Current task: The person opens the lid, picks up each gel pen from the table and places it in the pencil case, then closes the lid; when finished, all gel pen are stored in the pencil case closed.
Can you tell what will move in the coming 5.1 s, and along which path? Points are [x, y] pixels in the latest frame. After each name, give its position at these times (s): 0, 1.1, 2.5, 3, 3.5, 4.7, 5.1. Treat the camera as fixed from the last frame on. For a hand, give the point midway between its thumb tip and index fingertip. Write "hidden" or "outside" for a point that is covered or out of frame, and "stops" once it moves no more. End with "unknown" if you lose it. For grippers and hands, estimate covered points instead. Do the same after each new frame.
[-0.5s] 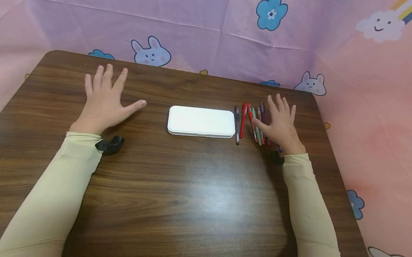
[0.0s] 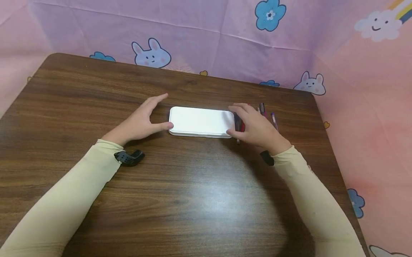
white pencil case: [202, 122] [200, 122] [202, 121] [202, 110] stops
left hand: [163, 109] [175, 120] [172, 118] stops
right hand: [222, 120] [214, 129] [218, 124] [229, 89] [223, 92] [273, 138] [277, 140]

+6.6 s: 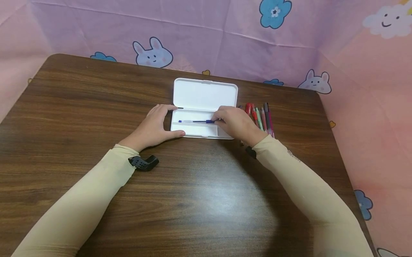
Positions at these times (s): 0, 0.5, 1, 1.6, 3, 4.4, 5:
magenta gel pen: [271, 124] [271, 124] [271, 124] [271, 124] [283, 120] [202, 118] [198, 118]
right hand: [206, 122] [206, 122] [233, 118] [268, 131] [281, 129] [206, 118] [202, 119]

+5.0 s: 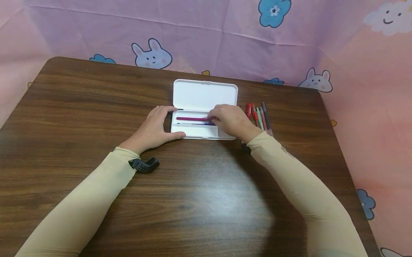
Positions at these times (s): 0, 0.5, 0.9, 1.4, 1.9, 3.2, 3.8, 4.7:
dark gray gel pen: [267, 119] [267, 119] [267, 119] [267, 119] [267, 119] [269, 121] [271, 112] [211, 110]
right hand: [202, 120] [201, 120] [216, 116] [267, 124] [261, 126] [269, 132] [273, 123] [219, 116]

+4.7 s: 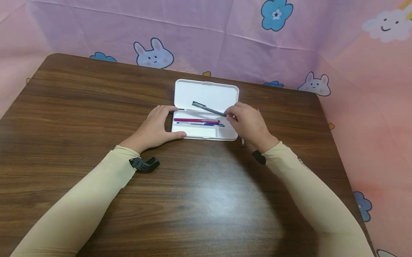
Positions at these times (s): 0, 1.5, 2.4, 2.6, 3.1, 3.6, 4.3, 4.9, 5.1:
dark gray gel pen: [213, 111] [196, 118] stops
light pink gel pen: [265, 127] [265, 127] [265, 127] [265, 127] [264, 126] [266, 126] [268, 123] [238, 104] [216, 110]
right hand: [220, 117] [204, 118] [266, 128] [264, 131] [262, 134] [266, 137] [269, 135] [243, 114] [224, 115]

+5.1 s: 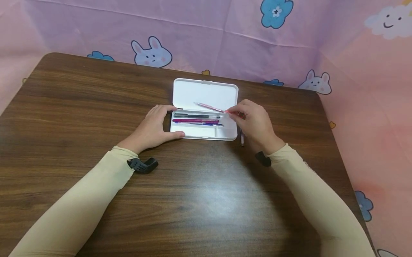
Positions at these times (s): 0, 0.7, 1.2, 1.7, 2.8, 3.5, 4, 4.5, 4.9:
light pink gel pen: [214, 109] [197, 118] [195, 118] [198, 119] stops
mint green gel pen: [260, 127] [260, 127] [260, 127] [260, 127] [260, 127] [260, 127] [265, 124] [248, 111] [210, 113]
right hand: [223, 114] [202, 118] [203, 117] [218, 117] [257, 132] [257, 136] [264, 136] [250, 123] [217, 120]

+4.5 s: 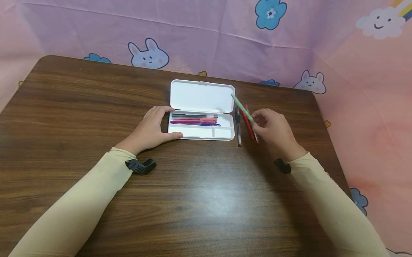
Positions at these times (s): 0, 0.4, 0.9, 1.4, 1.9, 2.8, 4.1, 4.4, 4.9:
mint green gel pen: [245, 111] [207, 113] [197, 121] stops
right hand: [246, 122] [214, 120] [201, 122] [202, 122] [211, 119] [251, 130] [249, 133] [251, 133] [255, 134]

